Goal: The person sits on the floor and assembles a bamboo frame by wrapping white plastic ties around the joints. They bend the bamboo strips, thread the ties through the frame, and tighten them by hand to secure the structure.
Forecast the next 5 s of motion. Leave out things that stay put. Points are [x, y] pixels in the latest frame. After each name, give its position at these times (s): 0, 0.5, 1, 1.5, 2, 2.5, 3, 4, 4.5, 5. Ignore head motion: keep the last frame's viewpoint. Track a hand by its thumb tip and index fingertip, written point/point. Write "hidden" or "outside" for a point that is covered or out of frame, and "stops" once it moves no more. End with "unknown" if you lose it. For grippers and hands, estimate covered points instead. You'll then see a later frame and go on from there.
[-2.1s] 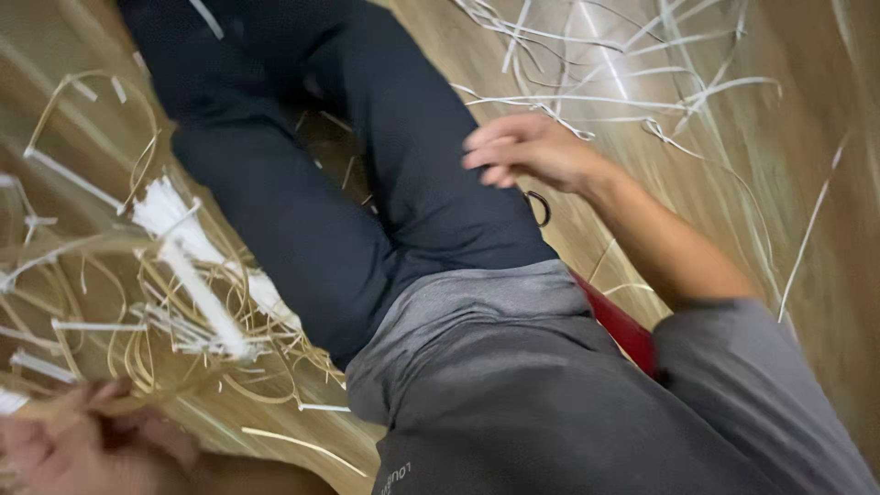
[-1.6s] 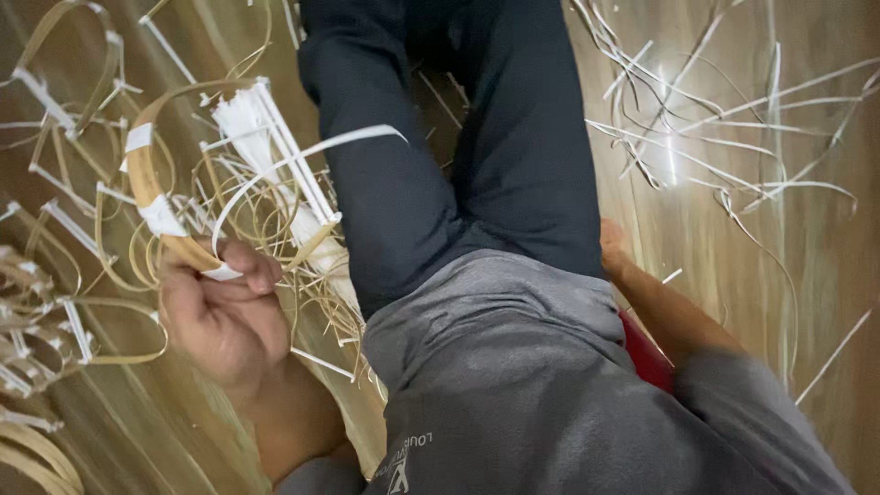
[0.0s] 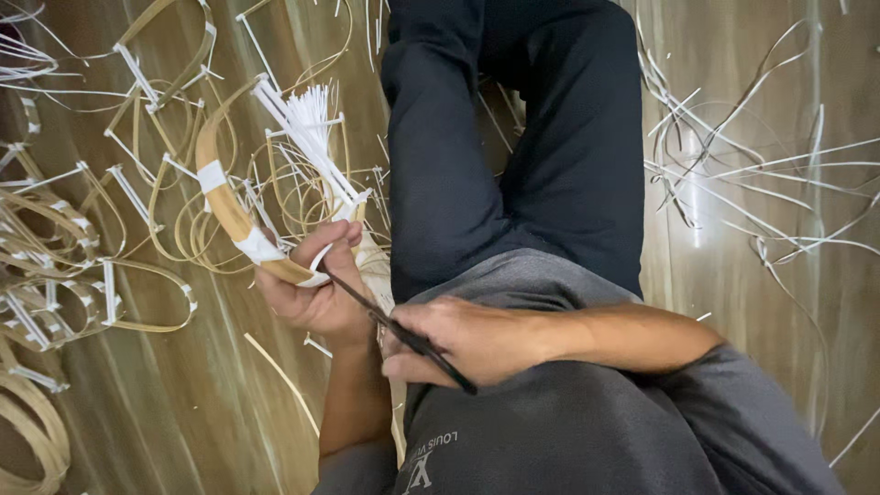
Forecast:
bamboo frame with white wrapped bands: [224, 203] [243, 156] [299, 137] hidden hidden hidden hidden hidden hidden hidden
black scissors: [399, 330] [419, 282] [526, 134] [541, 124] outside outside hidden hidden hidden hidden
stacked bamboo hoops with white crossbars: hidden [299, 110] [299, 110] [299, 110] [299, 110] [299, 110] [299, 110] [222, 51] [284, 62] [299, 68]
left hand: [333, 241]/[263, 235] [366, 191]/[318, 191] [239, 170]/[241, 158] outside/[12, 181] outside [189, 252]/[173, 188] [296, 170]/[300, 165] [255, 172]/[258, 139] [332, 163]/[319, 132] [366, 177]/[341, 145]
right hand: [391, 378]/[402, 360] [398, 296]/[457, 340] [498, 136]/[520, 184] [516, 120]/[531, 158] outside/[660, 64] outside [694, 83]/[699, 98] [652, 124]/[657, 135] outside [367, 144]/[344, 126]

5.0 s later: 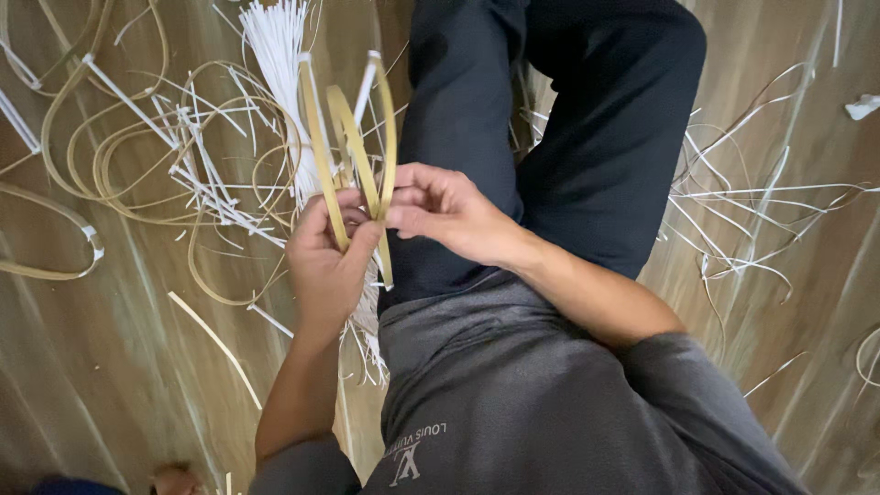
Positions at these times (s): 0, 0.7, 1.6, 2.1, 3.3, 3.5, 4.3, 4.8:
stacked bamboo hoops with white crossbars: [351, 154] [183, 172] [202, 77] [228, 62] [285, 113] [291, 114] [293, 99] [294, 86]
left hand: [378, 223]/[360, 193] [133, 218]/[80, 190] [164, 136]/[194, 103] [166, 118]/[208, 127] [247, 117]/[261, 142] [251, 115]/[266, 141] [274, 104]/[274, 118] [277, 82]/[282, 97]
right hand: [391, 213]/[370, 187] [325, 289]/[307, 276] [253, 60]/outside [260, 11]/outside [305, 105]/[272, 74] [321, 93]/[310, 90] [324, 80]/[295, 48] [310, 73]/[312, 66]

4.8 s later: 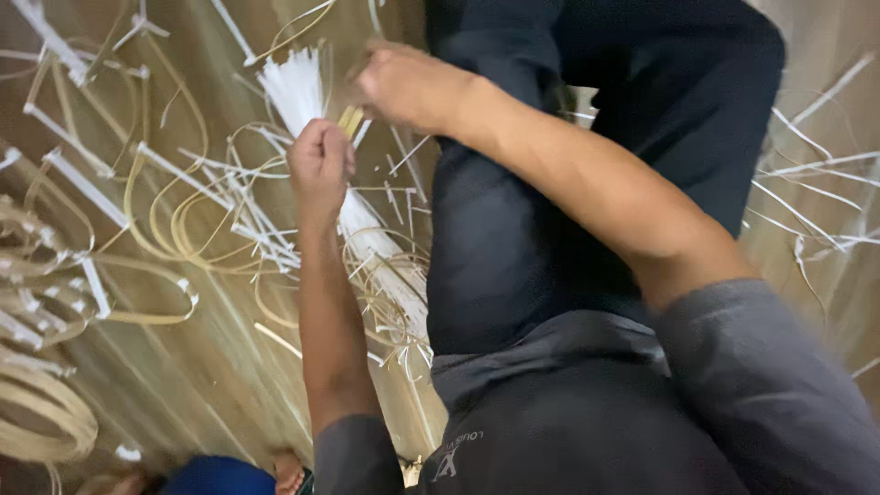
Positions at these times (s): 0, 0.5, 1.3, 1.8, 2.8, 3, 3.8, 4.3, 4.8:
stacked bamboo hoops with white crossbars: [352, 121] [352, 130] [348, 114] [343, 112] [334, 126] [329, 129] [317, 129] [325, 145] [295, 174]
left hand: [337, 128]/[344, 141] [343, 134]/[351, 152] [335, 118]/[343, 142] [329, 112]/[338, 134] [326, 137]/[331, 154] [319, 136]/[324, 158] [305, 138]/[311, 152] [305, 151]/[311, 170] [249, 239]/[264, 262]
right hand: [369, 113]/[370, 105] [367, 142]/[350, 121] [365, 119]/[345, 108] [355, 120]/[325, 111] [351, 126]/[332, 119] [344, 126]/[335, 117] [336, 125]/[327, 121] [336, 152]/[305, 130] [788, 119]/[787, 131]

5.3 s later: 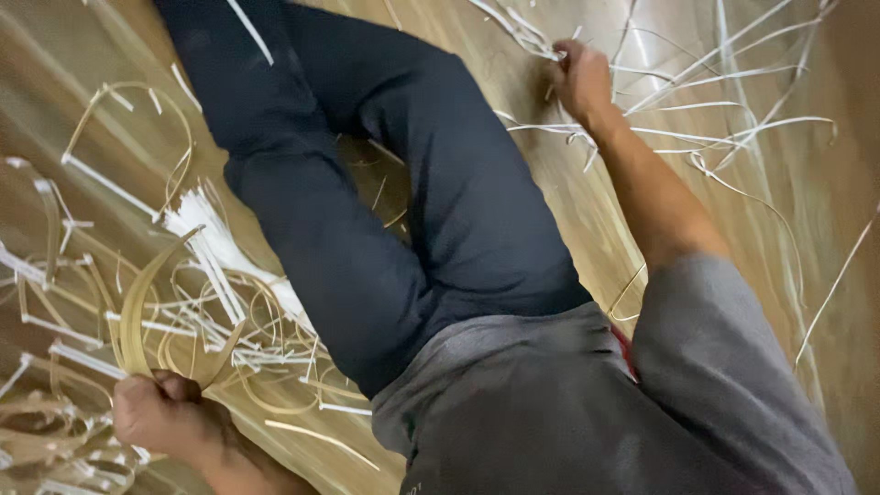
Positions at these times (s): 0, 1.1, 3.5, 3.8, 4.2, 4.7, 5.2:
stacked bamboo hoops with white crossbars: [151, 296] [154, 387] [167, 399] [211, 354] [221, 343] [228, 350] [226, 349]
bundle of white plastic ties: [254, 278] [254, 278] hidden [560, 256] stops
left hand: [145, 380]/[167, 393] [182, 444]/[201, 438] outside outside [141, 477]/[180, 482] outside [152, 488]/[197, 494]
right hand: [546, 54]/[550, 34] [172, 248]/[209, 226] unknown

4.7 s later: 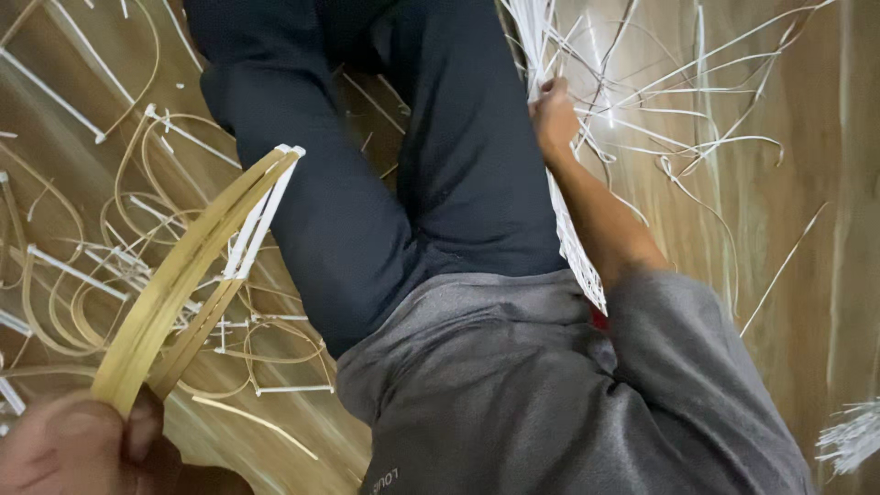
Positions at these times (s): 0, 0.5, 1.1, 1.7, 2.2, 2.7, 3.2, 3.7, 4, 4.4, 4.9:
stacked bamboo hoops with white crossbars: [190, 264] [187, 263] [240, 226] [232, 222] [195, 222] [262, 245] [324, 264] [280, 287] [270, 278] [276, 267] [303, 233]
single white plastic tie: hidden hidden hidden [248, 338] [366, 298] [406, 251] [417, 302] [335, 280] [326, 270] [328, 262] [325, 304]
left hand: [79, 405]/[122, 415] [83, 395]/[133, 414] [170, 339]/[204, 349] [179, 314]/[208, 333] [119, 315]/[162, 324] [183, 331]/[226, 342] [276, 324]/[298, 333] [254, 301]/[270, 305] [253, 294]/[267, 313] [246, 281]/[265, 299] [235, 273]/[257, 294]
right hand: [530, 92]/[545, 76] [540, 107]/[538, 112] [678, 178]/[643, 173] [271, 364]/[296, 360] [451, 300]/[447, 303] [477, 244]/[473, 236] [363, 359]/[342, 342] [314, 289]/[264, 271] [312, 282]/[260, 261] [290, 316]/[248, 256] [292, 328]/[337, 363]

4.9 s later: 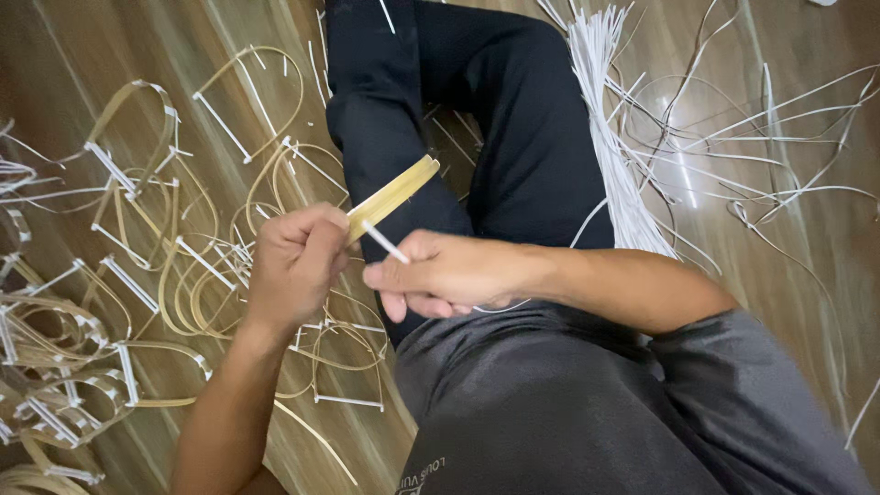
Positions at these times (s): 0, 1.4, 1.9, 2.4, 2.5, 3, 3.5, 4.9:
stacked bamboo hoops with white crossbars: [393, 195] [389, 185] [388, 173] [439, 188] [434, 185] [370, 175] [445, 173] [321, 142]
single white plastic tie: [401, 257] [357, 237] [352, 233] [327, 191] [324, 187] [346, 104] [342, 97] [274, 219]
left hand: [337, 220]/[349, 242] [318, 223]/[330, 254] [301, 222]/[321, 241] [324, 229]/[340, 256] [327, 213]/[346, 231] [337, 229]/[350, 223] [369, 252]/[377, 269] [237, 201]/[262, 235]
right hand: [373, 269]/[405, 312] [367, 242]/[379, 278] [374, 239]/[381, 268] [324, 184]/[324, 187] [322, 175]/[327, 180] [401, 269]/[386, 201] [315, 272]/[292, 261] [337, 292]/[312, 294]

